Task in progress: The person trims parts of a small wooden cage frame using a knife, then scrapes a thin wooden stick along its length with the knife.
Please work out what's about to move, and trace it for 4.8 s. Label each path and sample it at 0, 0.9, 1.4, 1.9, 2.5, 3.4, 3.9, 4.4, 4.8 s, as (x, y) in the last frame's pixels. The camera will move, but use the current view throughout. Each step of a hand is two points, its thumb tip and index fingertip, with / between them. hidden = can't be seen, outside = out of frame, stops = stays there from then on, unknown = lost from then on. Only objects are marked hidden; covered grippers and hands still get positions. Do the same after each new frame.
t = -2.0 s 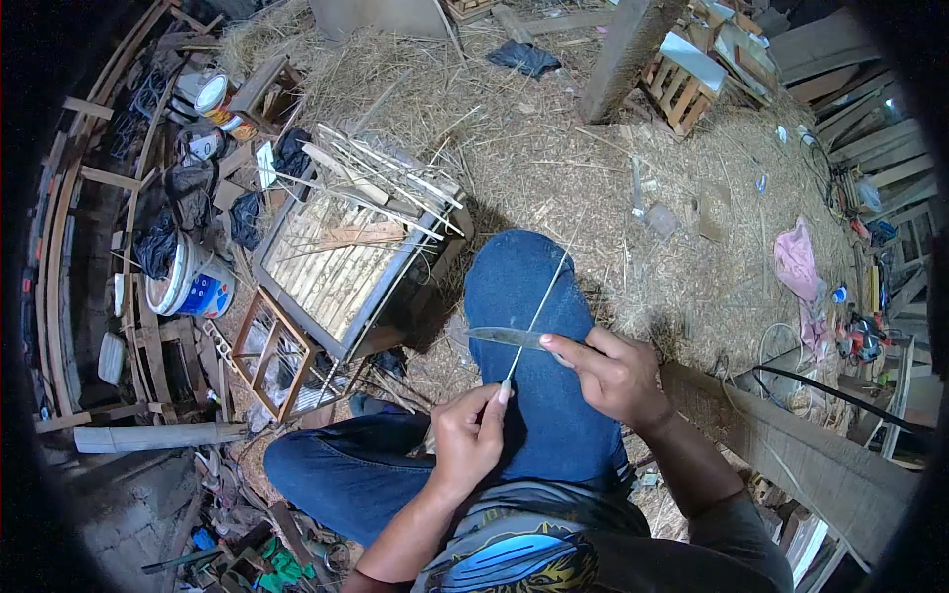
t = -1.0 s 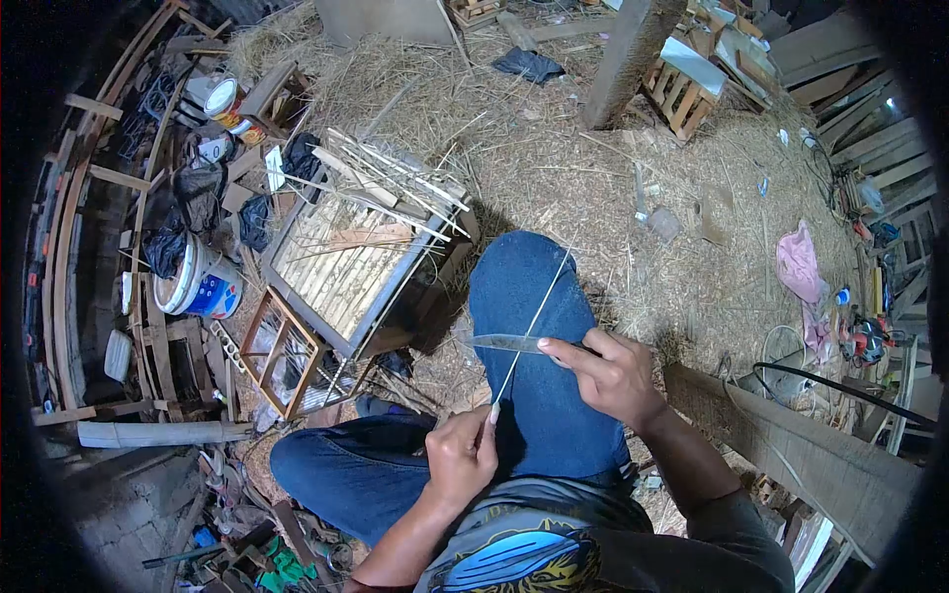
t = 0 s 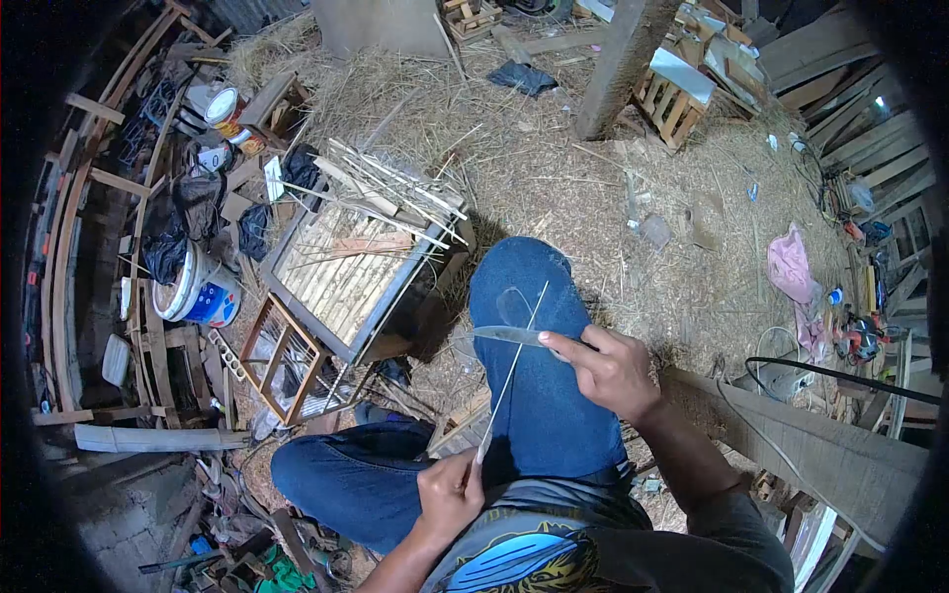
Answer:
knife with a dark handle: (535, 338) (549, 348) (541, 343) (543, 343) (545, 344) (601, 310) (557, 339) (554, 339) (548, 349)
thin wooden stick: (510, 372) (540, 313) (552, 288) (551, 304) (520, 371) (531, 333) (561, 308) (548, 331) (561, 306)
left hand: (477, 458)/(478, 452) (514, 394)/(515, 393) (531, 354)/(531, 358) (525, 372)/(523, 371) (480, 456)/(480, 453) (499, 426)/(500, 421) (538, 369)/(538, 376) (520, 397)/(520, 397) (528, 389)/(527, 387)
right hand: (572, 356)/(544, 340) (582, 371)/(561, 353) (586, 360)/(556, 345) (582, 361)/(557, 344) (583, 363)/(555, 347) (615, 338)/(608, 311) (600, 361)/(571, 340) (585, 360)/(567, 340) (578, 368)/(561, 350)

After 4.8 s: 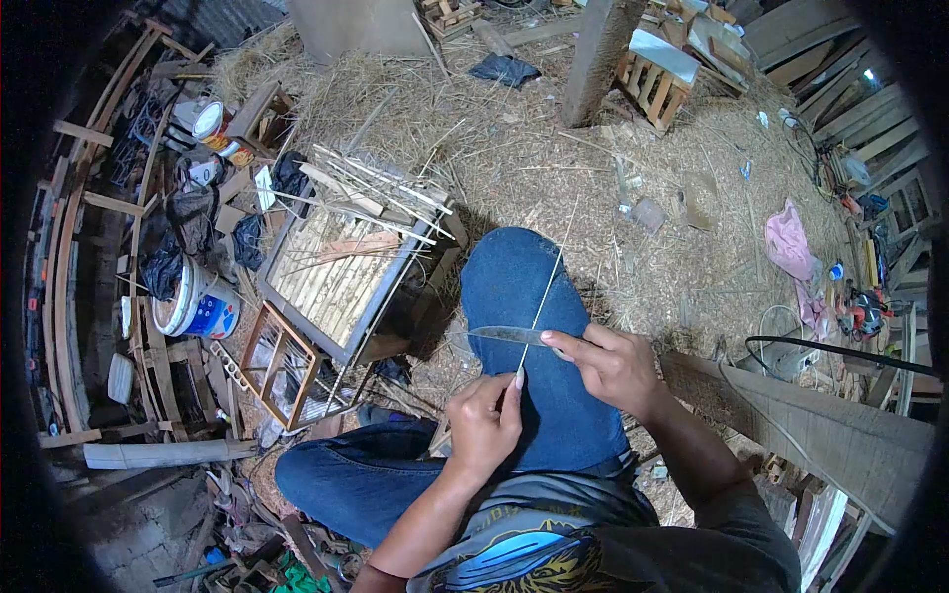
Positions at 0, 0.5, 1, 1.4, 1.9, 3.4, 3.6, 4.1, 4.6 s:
knife with a dark handle: (535, 338) (540, 334) (551, 327) (607, 288) (550, 329) (541, 331) (544, 330) (578, 308) (550, 337)
thin wooden stick: (546, 294) (526, 348) (470, 428) (517, 338) (538, 318) (532, 331) (524, 351) (505, 395) (543, 341)
left hand: (516, 380)/(516, 378) (487, 434)/(487, 432) (437, 500)/(438, 500) (482, 428)/(481, 426) (513, 387)/(511, 388) (508, 407)/(509, 416) (495, 431)/(495, 437) (469, 472)/(468, 472) (516, 408)/(521, 418)
right hand: (567, 356)/(548, 339) (577, 353)/(552, 336) (578, 350)/(558, 332) (618, 312)/(615, 284) (581, 350)/(560, 329) (577, 352)/(553, 332) (579, 351)/(554, 330) (594, 338)/(583, 307) (576, 357)/(559, 339)

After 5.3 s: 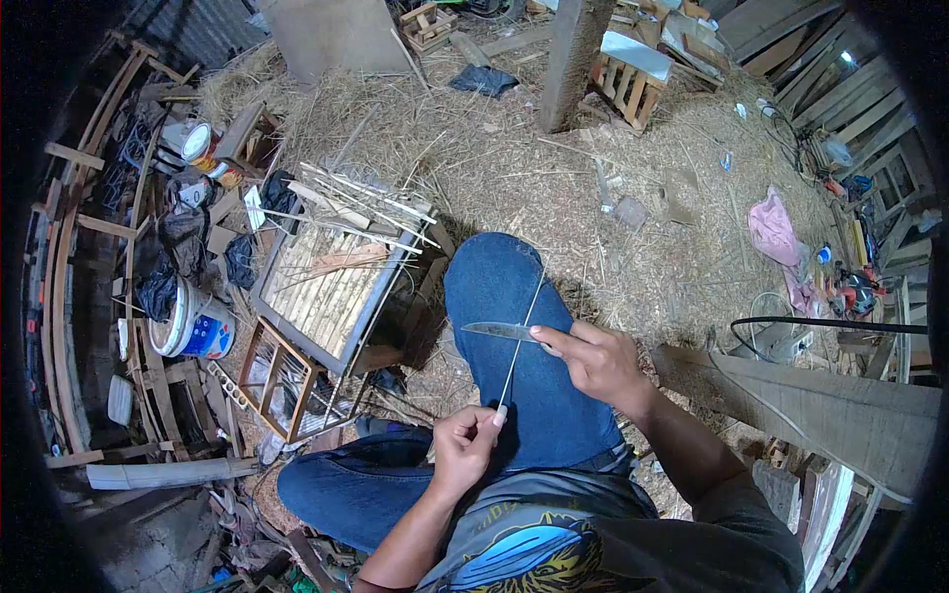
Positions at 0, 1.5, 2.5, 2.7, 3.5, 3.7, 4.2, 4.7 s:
knife with a dark handle: (526, 334) (525, 346) (584, 294) (541, 335) (535, 327) (535, 327) (551, 323) (538, 328)
thin wooden stick: (519, 344) (519, 347) (491, 375) (518, 346) (509, 356) (497, 376) (506, 369) (515, 353)
left hand: (500, 415)/(500, 425) (494, 423)/(493, 434) (463, 457)/(465, 470) (493, 417)/(497, 430) (481, 434)/(482, 445) (463, 451)/(464, 463) (473, 446)/(476, 457) (485, 429)/(489, 442)
right hand: (558, 348)/(535, 332) (557, 359)/(534, 345) (594, 315)/(587, 287) (571, 352)/(551, 334) (566, 346)/(543, 325) (566, 345)/(543, 326) (572, 345)/(558, 321) (567, 346)/(546, 325)

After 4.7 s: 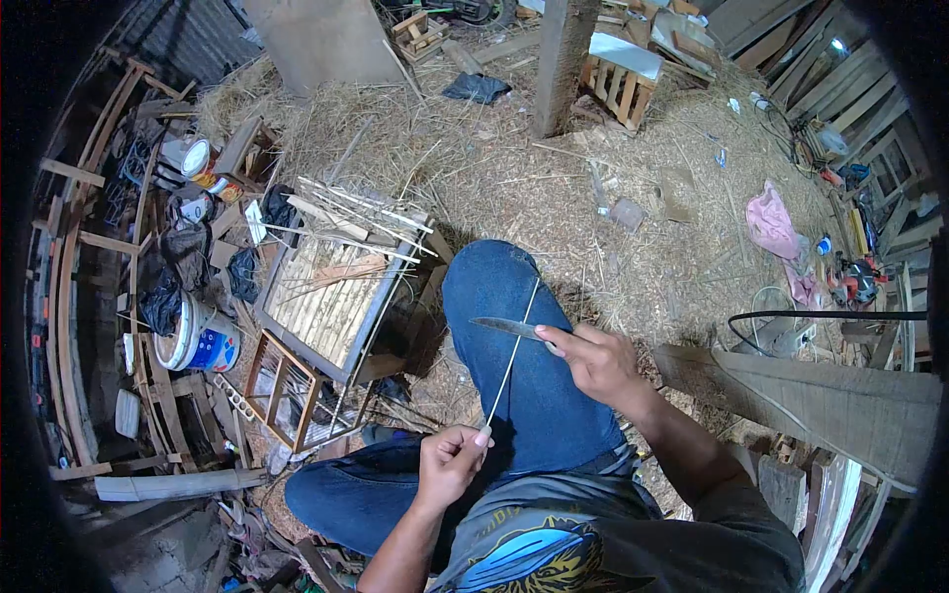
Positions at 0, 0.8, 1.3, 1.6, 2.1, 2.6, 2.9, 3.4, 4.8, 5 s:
knife with a dark handle: (532, 332) (542, 322) (529, 338) (529, 337) (527, 342) (552, 317) (533, 335) (530, 331) (560, 272) (565, 268)
thin wooden stick: (512, 357) (477, 402) (508, 358) (503, 366) (488, 392) (477, 395) (506, 367) (500, 374) (498, 408) (496, 400)
left hand: (484, 433)/(489, 446) (439, 479)/(446, 491) (476, 431)/(480, 444) (470, 442)/(473, 455) (454, 467)/(456, 478) (446, 474)/(446, 487) (476, 443)/(475, 455) (466, 449)/(471, 461) (450, 481)/(462, 494) (449, 476)/(459, 491)
right hand: (562, 349)/(541, 329) (563, 344)/(547, 322) (562, 353)/(538, 335) (562, 352)/(537, 334) (559, 356)/(535, 340) (569, 337)/(562, 316) (564, 353)/(542, 333) (557, 350)/(538, 330) (535, 322)/(535, 324) (533, 315)/(538, 315)

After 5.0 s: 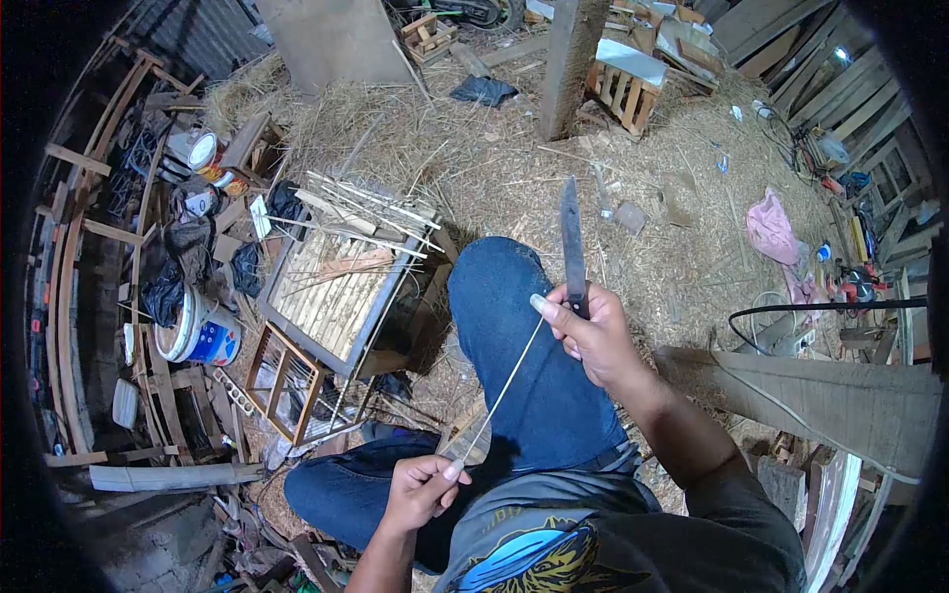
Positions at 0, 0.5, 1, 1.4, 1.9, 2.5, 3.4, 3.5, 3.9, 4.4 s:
knife with a dark handle: (574, 259) (577, 249) (570, 245) (540, 330) (536, 343) (533, 348) (533, 339) (533, 337) (531, 332) (535, 329)
thin wooden stick: (504, 388) (511, 373) (520, 360) (524, 338) (521, 340) (517, 351) (517, 343) (518, 340) (515, 344) (474, 397)
left hand: (454, 466)/(463, 482) (466, 449)/(474, 452) (481, 434)/(490, 443) (500, 404)/(507, 414) (502, 404)/(501, 416) (486, 420)/(494, 435) (487, 404)/(498, 422) (489, 402)/(499, 420) (483, 410)/(492, 429) (443, 462)/(452, 478)
right hand: (542, 304)/(546, 305) (545, 292)/(553, 298) (547, 283)/(554, 289) (569, 350)/(553, 331) (570, 361)/(543, 345) (569, 364)/(542, 350) (560, 359)/(541, 340) (559, 358)/(540, 339) (562, 352)/(537, 335) (565, 351)/(543, 331)

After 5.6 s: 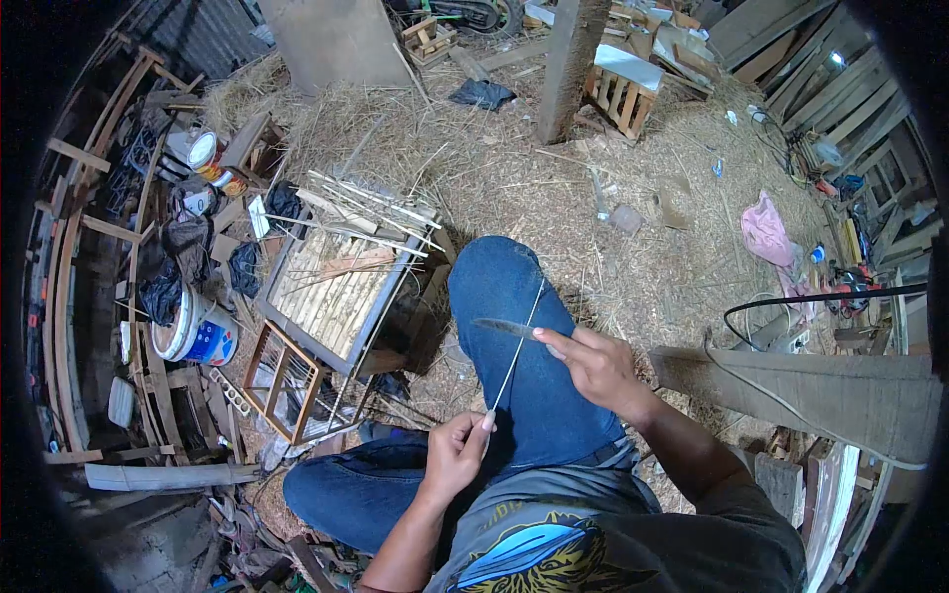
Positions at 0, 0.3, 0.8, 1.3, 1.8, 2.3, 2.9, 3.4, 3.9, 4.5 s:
thin wooden stick: (517, 350) (523, 338) (516, 355) (519, 344) (494, 391) (514, 355) (521, 335) (505, 369) (502, 361) (518, 330)
left hand: (487, 418)/(491, 433) (501, 397)/(500, 413) (487, 423)/(486, 432) (493, 412)/(492, 419) (457, 455)/(462, 471) (483, 419)/(488, 434) (495, 399)/(497, 415) (471, 439)/(474, 454) (474, 435)/(479, 450) (493, 394)/(496, 412)

